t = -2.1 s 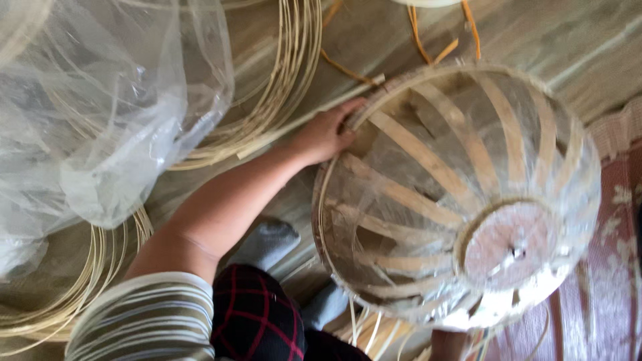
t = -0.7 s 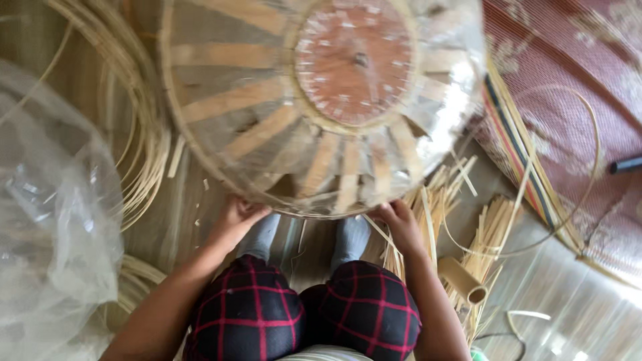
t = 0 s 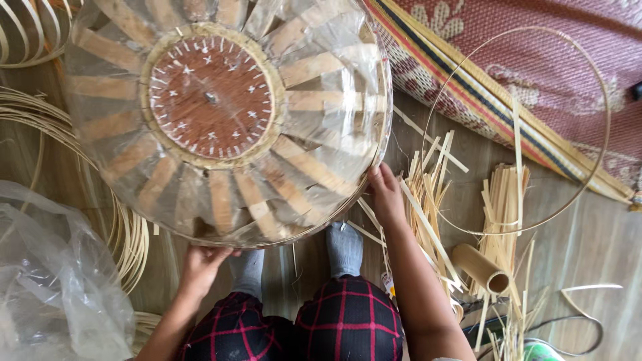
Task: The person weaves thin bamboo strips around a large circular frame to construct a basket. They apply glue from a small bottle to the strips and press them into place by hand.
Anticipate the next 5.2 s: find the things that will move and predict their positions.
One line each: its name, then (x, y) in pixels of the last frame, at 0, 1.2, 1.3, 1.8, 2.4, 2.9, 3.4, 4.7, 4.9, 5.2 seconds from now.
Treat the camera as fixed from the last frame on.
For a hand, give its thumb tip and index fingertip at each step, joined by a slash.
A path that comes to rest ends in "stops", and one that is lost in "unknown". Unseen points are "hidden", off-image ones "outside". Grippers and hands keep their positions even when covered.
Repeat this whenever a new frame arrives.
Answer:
large thin bamboo hoop: (233, 92) (231, 100) (235, 101) (196, 91) (188, 122) (194, 130) (188, 135) (196, 100) (191, 96) (234, 82)
left hand: (227, 247)/(225, 236) (175, 244)/(175, 240) (170, 244)/(168, 243) (177, 287)/(171, 265) (222, 310)/(218, 298) (225, 314)/(223, 301) (213, 311)/(211, 296) (201, 295)/(202, 291) (183, 272)/(182, 273) (146, 253)/(106, 242)
right hand: (373, 168)/(369, 160) (375, 165)/(376, 163) (383, 163)/(387, 158) (265, 283)/(250, 274) (260, 302)/(244, 286) (261, 302)/(254, 286) (266, 298)/(258, 283) (384, 143)/(395, 115) (372, 136)/(375, 122) (371, 149)/(377, 125)

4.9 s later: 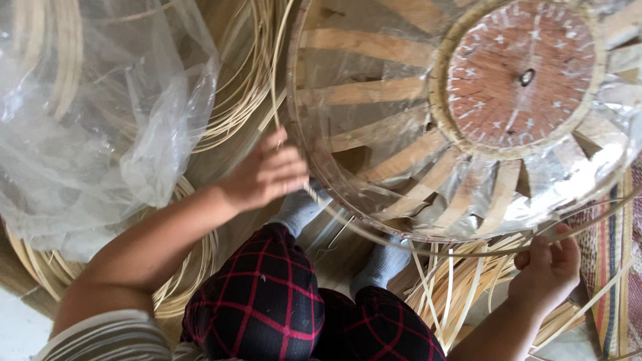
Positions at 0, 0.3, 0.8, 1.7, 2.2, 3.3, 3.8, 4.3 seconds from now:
large thin bamboo hoop: (471, 65) (474, 79) (467, 76) (458, 85) (449, 99) (477, 102) (466, 114) (481, 103)
left hand: (306, 178)/(309, 179) (289, 132)/(288, 98) (300, 121)/(290, 84) (303, 105)/(301, 71) (304, 33)/(311, 24) outside outside (362, 25)/(361, 17)
right hand: (542, 233)/(552, 225) (525, 240)/(550, 228) (507, 237)/(529, 222) (513, 232)/(544, 222) (571, 209)/(570, 204) (630, 71)/(625, 60) (636, 68)/(633, 56) outside

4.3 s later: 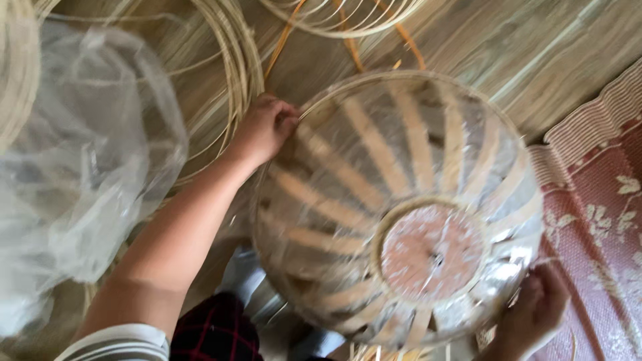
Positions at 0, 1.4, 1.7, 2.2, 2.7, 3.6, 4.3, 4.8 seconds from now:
large thin bamboo hoop: (393, 206) (406, 199) (409, 201) (407, 208) (375, 204) (368, 214) (374, 213) (369, 210)
left hand: (293, 121)/(293, 112) (269, 213)/(263, 182) (271, 212)/(254, 176) (260, 248)/(241, 206) (274, 320)/(287, 317) (271, 344)/(277, 337) (275, 340)/(279, 339) (271, 338)/(276, 335)
right hand: (535, 281)/(540, 271) (287, 289)/(295, 276) (286, 285)/(295, 274) (295, 302)/(304, 306) (312, 352)/(314, 333) outside/(314, 343) (305, 355)/(309, 339) (305, 353)/(313, 342)

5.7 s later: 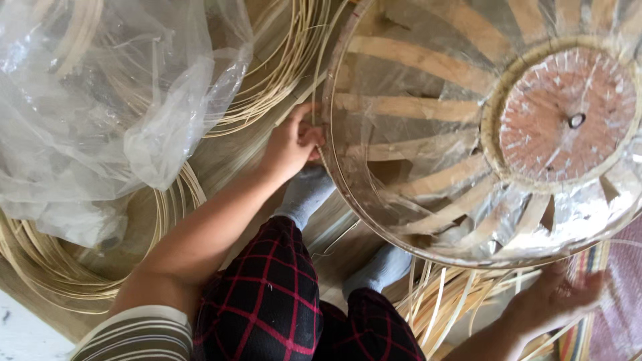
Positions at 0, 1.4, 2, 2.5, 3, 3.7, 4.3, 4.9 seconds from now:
large thin bamboo hoop: (487, 100) (449, 121) (455, 144) (475, 148) (458, 177) (489, 157) (479, 149) (491, 163)
left hand: (318, 134)/(317, 110) (365, 27)/(374, 17) outside outside outside (341, 128)/(342, 103) (349, 183)/(349, 162) (364, 202)/(370, 182)
right hand: (552, 274)/(586, 269) (607, 237)/(615, 226) outside outside outside/(640, 131) (566, 209)/(560, 206) (416, 347)/(408, 337) (407, 356)/(410, 351)

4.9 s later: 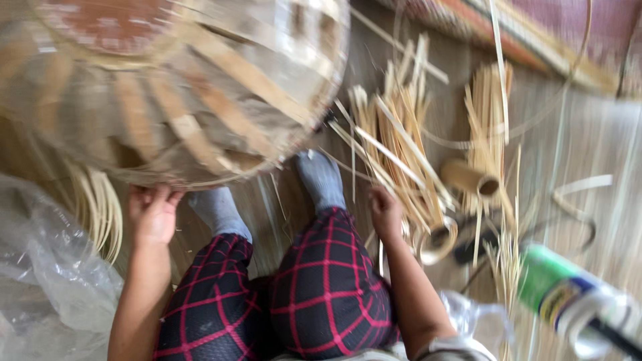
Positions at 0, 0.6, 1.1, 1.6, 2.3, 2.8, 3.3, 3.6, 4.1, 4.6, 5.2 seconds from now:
large thin bamboo hoop: (171, 35) (148, 27) (129, 30) stops
small glue bottle with yellow nozzle: hidden (383, 212) (264, 208) (128, 240) (126, 243) (122, 242) (137, 248) (137, 251) (139, 249) (175, 231) (349, 144)
left hand: (162, 186)/(144, 172) (148, 191)/(142, 182) (156, 201)/(151, 188) (243, 223)/(217, 195) (243, 225)/(221, 197) (243, 225)/(221, 198) (243, 225)/(220, 198) (243, 226)/(221, 199) (241, 229)/(219, 202) (240, 227)/(216, 200) (238, 223)/(219, 195)
right hand: (375, 197)/(374, 191) (376, 222)/(382, 201) (268, 221)/(256, 195) (134, 244)/(106, 225) (132, 246)/(106, 230) (128, 247)/(101, 229) (143, 251)/(118, 235) (142, 253)/(115, 238) (144, 250)/(118, 237) (189, 238)/(161, 220) (347, 154)/(351, 133)

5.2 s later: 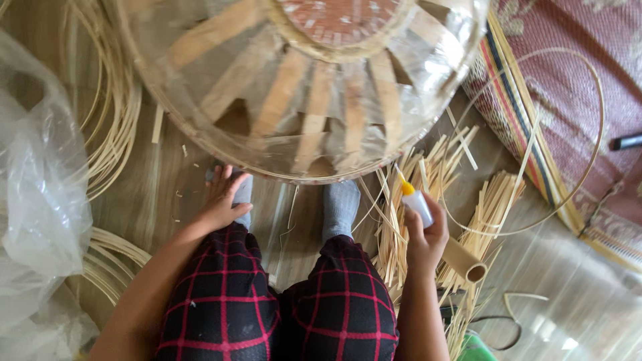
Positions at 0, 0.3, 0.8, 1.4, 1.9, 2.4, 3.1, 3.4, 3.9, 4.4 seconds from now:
small glue bottle with yellow nozzle: (415, 205) (421, 201) (423, 201) (430, 198) (461, 191) outside outside outside outside outside
left hand: (250, 207)/(246, 172) (247, 205)/(245, 169) (246, 205)/(245, 169) (246, 206)/(245, 170) (191, 150)/(181, 130) outside outside outside outside outside
right hand: (411, 212)/(421, 196) (414, 204)/(432, 192) (415, 200)/(434, 189) (420, 194)/(440, 187) (460, 194)/(464, 183) (558, 1)/outside outside outside outside outside

